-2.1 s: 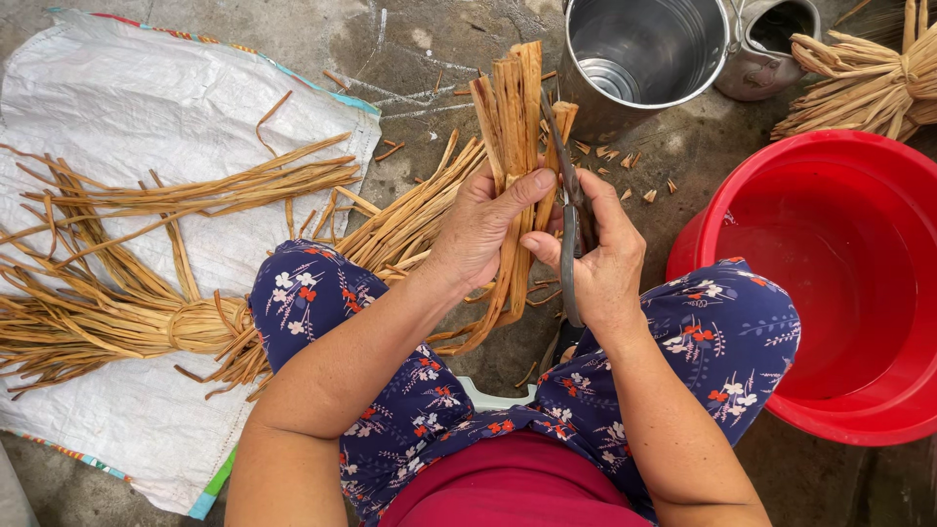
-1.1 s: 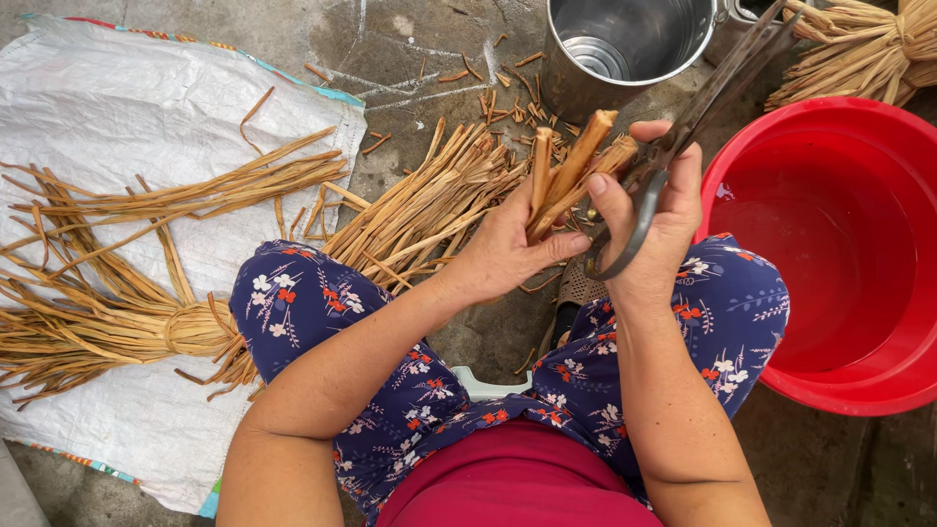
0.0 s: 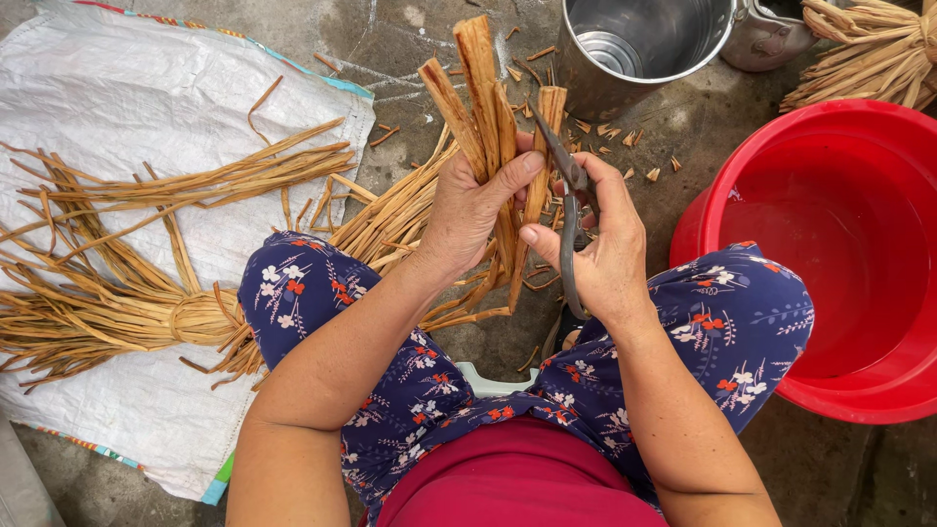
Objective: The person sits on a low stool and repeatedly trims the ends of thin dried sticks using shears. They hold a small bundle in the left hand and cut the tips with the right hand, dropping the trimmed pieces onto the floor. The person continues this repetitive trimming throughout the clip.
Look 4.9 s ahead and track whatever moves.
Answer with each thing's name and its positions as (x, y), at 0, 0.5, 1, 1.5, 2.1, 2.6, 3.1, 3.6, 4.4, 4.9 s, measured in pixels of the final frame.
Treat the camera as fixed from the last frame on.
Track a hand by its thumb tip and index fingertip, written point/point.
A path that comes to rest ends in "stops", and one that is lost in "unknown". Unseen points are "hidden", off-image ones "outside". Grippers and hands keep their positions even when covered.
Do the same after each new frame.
large metal shears: (571, 179) (565, 184) (572, 190) (668, 179) (678, 153) (701, 145) (670, 158) (563, 190) (587, 186) (595, 194)
small bundle of dried stalks: (501, 161) (504, 161) (513, 169) (537, 186) (565, 205) (548, 213) (532, 205) (496, 165) (505, 179) (530, 184)
left hand: (530, 160)/(533, 147) (535, 161)/(537, 153) (547, 175)/(548, 170) (569, 195)/(575, 165) (579, 218)/(591, 201) (560, 203)/(586, 196) (573, 214)/(569, 198) (516, 151)/(517, 141) (531, 164)/(533, 153) (552, 197)/(563, 137)
right hand: (522, 232)/(577, 158) (515, 232)/(561, 163) (528, 215)/(555, 169) (588, 197)/(627, 164) (594, 178)/(641, 146) (622, 189)/(654, 139) (577, 194)/(622, 154) (512, 242)/(562, 167) (539, 215)/(566, 184) (545, 212)/(569, 174)

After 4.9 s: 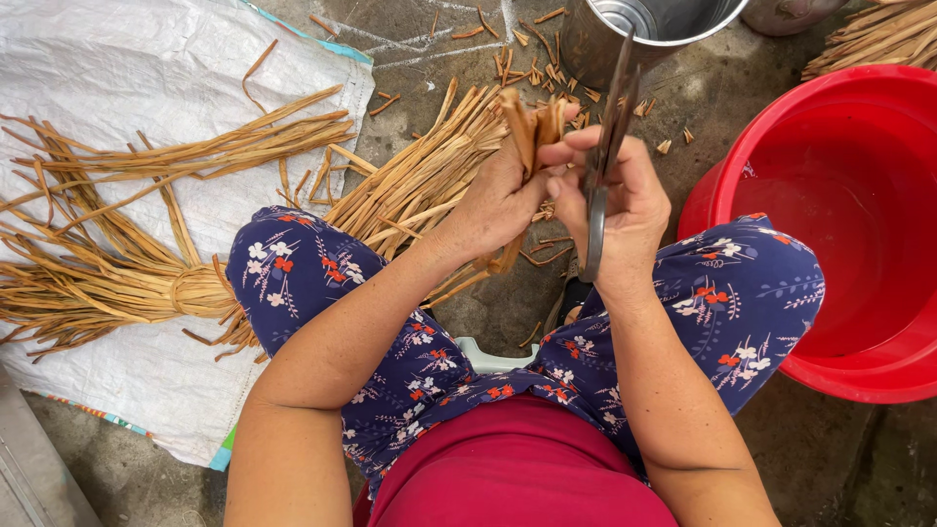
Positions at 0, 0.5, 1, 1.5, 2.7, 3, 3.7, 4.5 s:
large metal shears: (602, 164) (624, 151) (680, 127) (605, 159) (585, 153) (627, 173) (683, 135) (581, 162)
small bundle of dried stalks: (533, 154) (536, 162) (546, 168) (514, 153) (527, 158) (530, 156) (517, 159) (506, 143)
left hand: (557, 167)/(570, 103) (554, 184)/(561, 92) (552, 159)/(564, 113) (533, 143)/(543, 119) (538, 140)/(556, 135) (554, 151)/(547, 128) (538, 133)/(549, 123) (530, 131)/(532, 115)
right hand: (549, 183)/(575, 143) (574, 166)/(604, 130) (597, 159)/(635, 117) (546, 187)/(591, 129) (532, 182)/(561, 148) (559, 180)/(604, 144) (610, 170)/(632, 119) (526, 199)/(578, 130)

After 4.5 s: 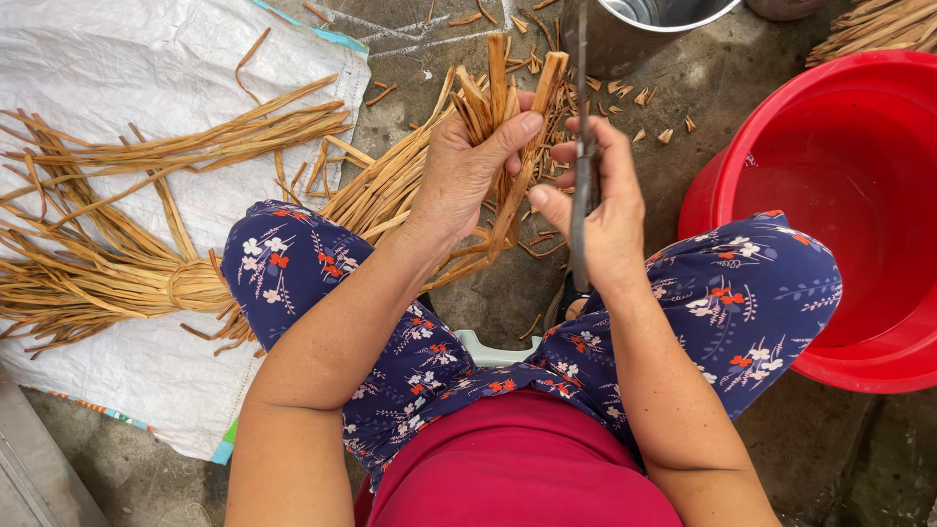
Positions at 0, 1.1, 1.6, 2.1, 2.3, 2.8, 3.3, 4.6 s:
large metal shears: (584, 154) (698, 145) (712, 165) (714, 217) (693, 193) (685, 154) (683, 176) (698, 47)
small bundle of dried stalks: (507, 135) (385, 125) (281, 93) (241, 81) (287, 97) (279, 103) stops
small bundle of dried stalks: hidden hidden hidden hidden hidden hidden (405, 131) (547, 125)
left hand: (532, 122)/(534, 105) (367, 32)/(406, 30) unknown
right hand: (528, 192)/(580, 120) (677, 153)/(648, 141) (747, 193)/(706, 162) (745, 195)/(721, 194) (698, 197)/(697, 194) (653, 167)/(669, 172) (644, 210)/(647, 186) (611, 105)/(659, 35)

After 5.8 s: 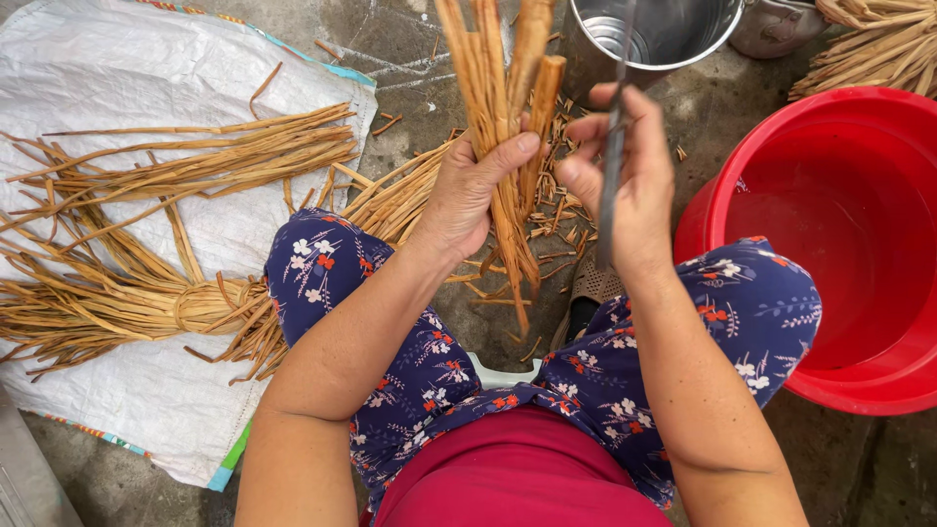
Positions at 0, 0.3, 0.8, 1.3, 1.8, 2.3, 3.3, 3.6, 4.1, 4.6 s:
large metal shears: (615, 135) (565, 156) (562, 156) (560, 161) (632, 145) (692, 119) (668, 127) (644, 133) (563, 166) (555, 168)
small bundle of dried stalks: (504, 143) (500, 142) (503, 145) (509, 148) (510, 149) (558, 181) (529, 173) (528, 169) (497, 148) (502, 151)
left hand: (528, 142)/(531, 122) (515, 138)/(523, 120) (521, 142)/(530, 126) (526, 144)/(531, 132) (528, 147)/(537, 134) (570, 196)/(581, 195) (559, 188)/(568, 152) (563, 185)/(569, 161) (522, 142)/(525, 128) (527, 146)/(528, 134)
right hand: (556, 167)/(603, 98) (516, 211)/(572, 133) (515, 205)/(569, 132) (515, 201)/(551, 144) (568, 163)/(603, 142) (613, 133)/(665, 98) (601, 149)/(649, 104) (577, 163)/(622, 113) (511, 218)/(562, 146) (508, 210)/(553, 156)

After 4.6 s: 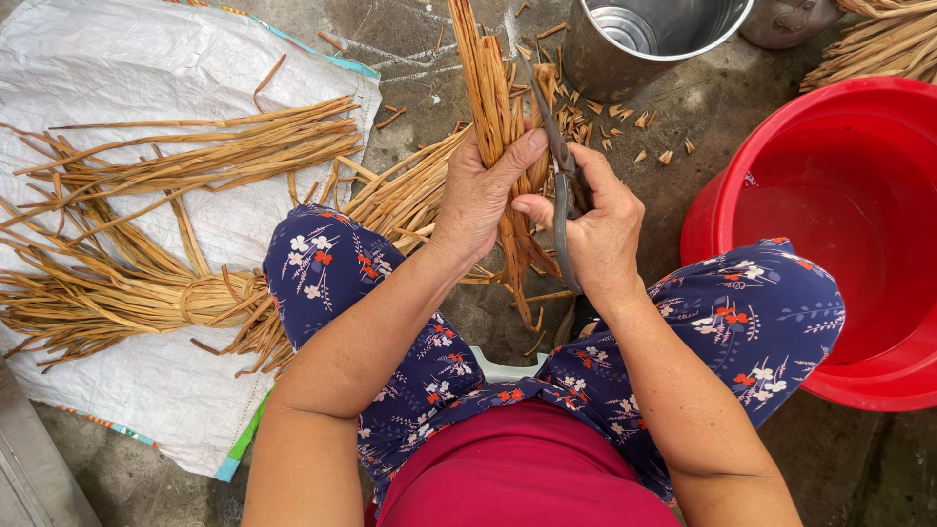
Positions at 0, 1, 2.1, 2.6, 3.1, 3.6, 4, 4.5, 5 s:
large metal shears: (561, 161) (602, 162) (597, 154) (625, 157) (591, 164) (556, 171) (556, 177) (568, 174) (614, 182)
small bundle of dried stalks: (507, 143) (529, 160) (499, 158) (522, 163) (494, 150) (489, 149) (488, 149) (499, 158) (531, 167)
left hand: (532, 139)/(533, 126) (540, 149)/(567, 109) (544, 169)/(542, 145) (569, 185)/(554, 149) (534, 151)/(534, 135) (518, 138)/(524, 136) (522, 138)/(525, 138) (538, 157)/(534, 158) (560, 177)/(566, 149)
right hand: (513, 204)/(559, 149) (559, 182)/(586, 145) (548, 182)/(569, 145) (559, 180)/(598, 142) (538, 195)/(582, 134) (508, 218)/(557, 157) (513, 212)/(542, 163) (527, 202)/(550, 179) (557, 194)/(579, 159)

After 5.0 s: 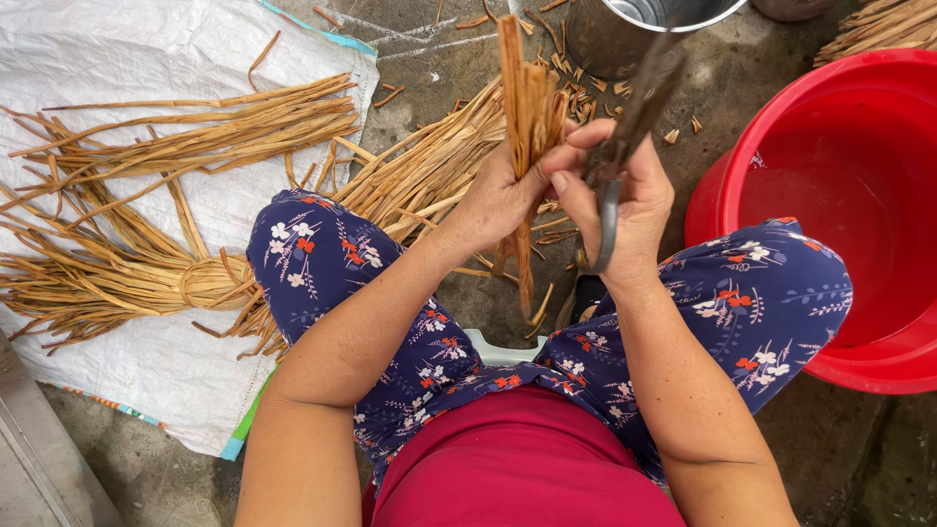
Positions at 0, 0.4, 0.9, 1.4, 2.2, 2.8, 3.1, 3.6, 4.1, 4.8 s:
large metal shears: (615, 158) (608, 139) (674, 108) (586, 138) (550, 158) (613, 155) (590, 147) (649, 116) (638, 122) (575, 152)
small bundle of dried stalks: (530, 143) (541, 149) (523, 165) (502, 146) (493, 142) (508, 143) (549, 136) (521, 153) (528, 164) (506, 147)
left hand: (560, 154)/(567, 125) (564, 178)/(571, 150) (555, 164)/(559, 138) (534, 134)/(527, 117) (518, 124)/(518, 116) (532, 124)/(536, 111) (562, 162)/(547, 124) (560, 165)/(547, 147) (562, 172)/(561, 159) (531, 133)/(530, 114)
right hand: (556, 171)/(579, 134) (554, 158)/(589, 114) (600, 148)/(627, 96) (529, 191)/(582, 104) (507, 212)/(550, 135) (549, 169)/(588, 137) (530, 173)/(580, 116) (583, 153)/(614, 106) (569, 160)/(611, 112) (524, 196)/(574, 125)

